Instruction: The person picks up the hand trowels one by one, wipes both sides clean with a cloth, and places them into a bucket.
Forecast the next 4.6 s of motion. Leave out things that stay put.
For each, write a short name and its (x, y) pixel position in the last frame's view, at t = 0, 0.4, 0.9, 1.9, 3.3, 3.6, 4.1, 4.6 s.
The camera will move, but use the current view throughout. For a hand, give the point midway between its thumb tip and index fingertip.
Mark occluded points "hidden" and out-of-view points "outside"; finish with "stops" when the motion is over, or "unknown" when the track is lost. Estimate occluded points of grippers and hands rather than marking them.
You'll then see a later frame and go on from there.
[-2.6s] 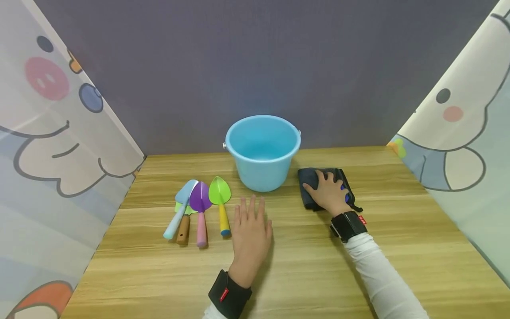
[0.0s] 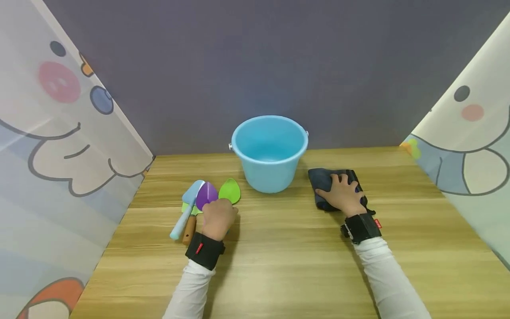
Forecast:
green trowel with yellow handle: (228, 198) (225, 196) (201, 177) (237, 163) (251, 153) (249, 156) (251, 157) (254, 154)
dark gray and blue cloth: (335, 188) (335, 188) (335, 188) (335, 188) (331, 188) (329, 182) (346, 153) (316, 152)
left hand: (229, 218) (226, 212) (200, 191) (229, 177) (244, 173) (244, 177) stops
right hand: (328, 184) (328, 184) (330, 185) (323, 185) (329, 190) (332, 180) (353, 146) (322, 150)

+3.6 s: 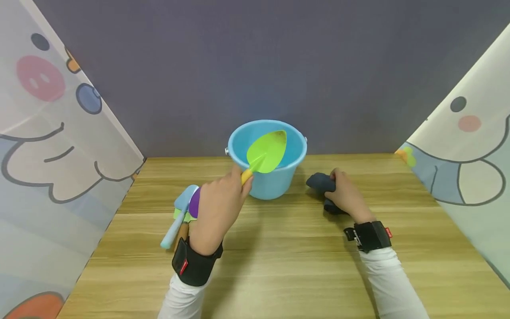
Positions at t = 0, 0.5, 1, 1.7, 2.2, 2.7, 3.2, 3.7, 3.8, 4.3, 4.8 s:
green trowel with yellow handle: (255, 166) (257, 168) (258, 167) (264, 175) (264, 175) (268, 179) (264, 173) (265, 174) (265, 174) (269, 174) (272, 172)
dark gray and blue cloth: (328, 190) (349, 161) (323, 161) (292, 168) (293, 178) (286, 174) (274, 171) (276, 168) (275, 170) (285, 167) (290, 164)
left hand: (242, 184) (243, 185) (245, 185) (252, 190) (248, 192) (254, 195) (251, 187) (249, 188) (249, 188) (254, 185) (260, 185)
right hand: (331, 187) (355, 154) (326, 158) (310, 157) (308, 165) (298, 161) (260, 185) (268, 176) (268, 177) (282, 170) (288, 166)

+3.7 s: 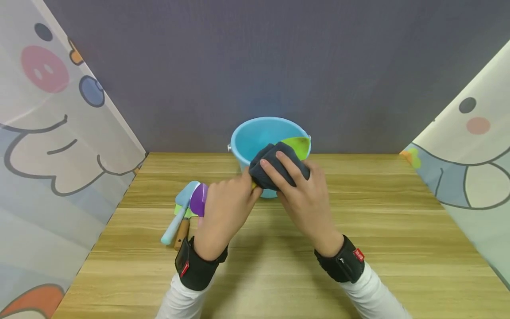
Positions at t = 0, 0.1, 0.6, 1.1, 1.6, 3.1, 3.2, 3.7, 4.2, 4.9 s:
green trowel with yellow handle: (268, 173) (267, 173) (272, 172) (275, 170) stops
dark gray and blue cloth: (279, 167) (277, 169) (287, 167) (293, 163) (301, 159) (310, 153) (313, 153) (317, 152) (322, 155) (325, 160)
left hand: (251, 186) (251, 186) (256, 184) stops
right hand: (270, 174) (270, 176) (285, 169) (291, 165) (301, 159) (314, 154) (317, 153) (327, 151) stops

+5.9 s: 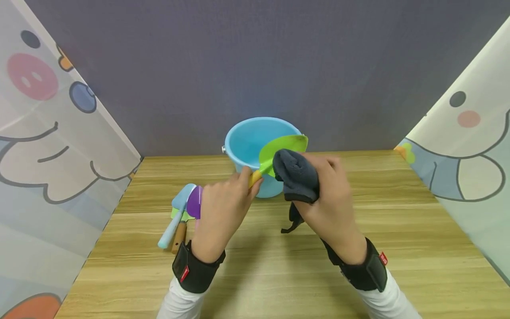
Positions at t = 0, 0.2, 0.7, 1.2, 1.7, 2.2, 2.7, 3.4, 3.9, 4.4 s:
green trowel with yellow handle: (268, 167) (268, 167) (277, 172) (276, 173) (276, 173) (275, 171) (267, 169) (262, 164) (265, 165) (266, 165)
dark gray and blue cloth: (298, 179) (291, 181) (291, 176) (289, 177) (288, 175) (290, 173) (278, 173) (272, 172) (276, 171) (279, 170)
left hand: (252, 184) (254, 184) (261, 188) (261, 188) (259, 188) (258, 186) (251, 182) (241, 179) (244, 181) (250, 183)
right hand: (294, 171) (290, 172) (289, 168) (295, 171) (290, 169) (295, 170) (276, 173) (275, 173) (280, 170) (285, 169)

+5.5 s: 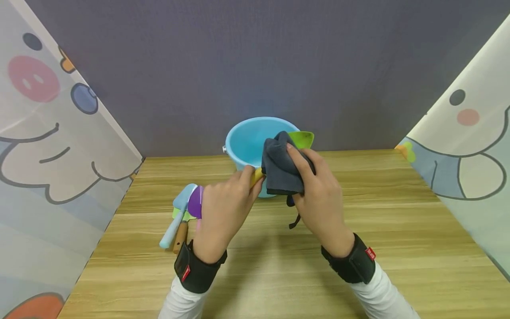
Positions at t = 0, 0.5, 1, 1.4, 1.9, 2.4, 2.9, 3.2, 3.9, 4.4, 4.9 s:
green trowel with yellow handle: (269, 166) (268, 165) (269, 165) (269, 165) (269, 166) (269, 167) (269, 168) (269, 167) (269, 173) (272, 175) (272, 176)
dark gray and blue cloth: (286, 165) (292, 161) (301, 157) (308, 153) (318, 150) (320, 149) (308, 157) (298, 164) (280, 172) stops
right hand: (293, 163) (301, 159) (309, 153) (318, 149) (327, 145) (333, 144) (319, 152) (308, 159) (288, 169) (285, 170) (283, 170)

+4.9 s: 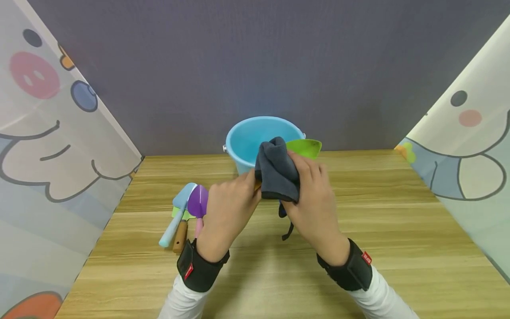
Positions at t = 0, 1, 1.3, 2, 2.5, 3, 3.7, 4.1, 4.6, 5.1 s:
dark gray and blue cloth: (279, 172) (282, 170) (284, 170) (288, 168) (290, 166) (292, 165) (293, 165) (295, 163) (297, 162) (301, 160)
right hand: (284, 170) (289, 168) (290, 168) (294, 164) (299, 163) (299, 162) (301, 161) (303, 160) (306, 159) (310, 157)

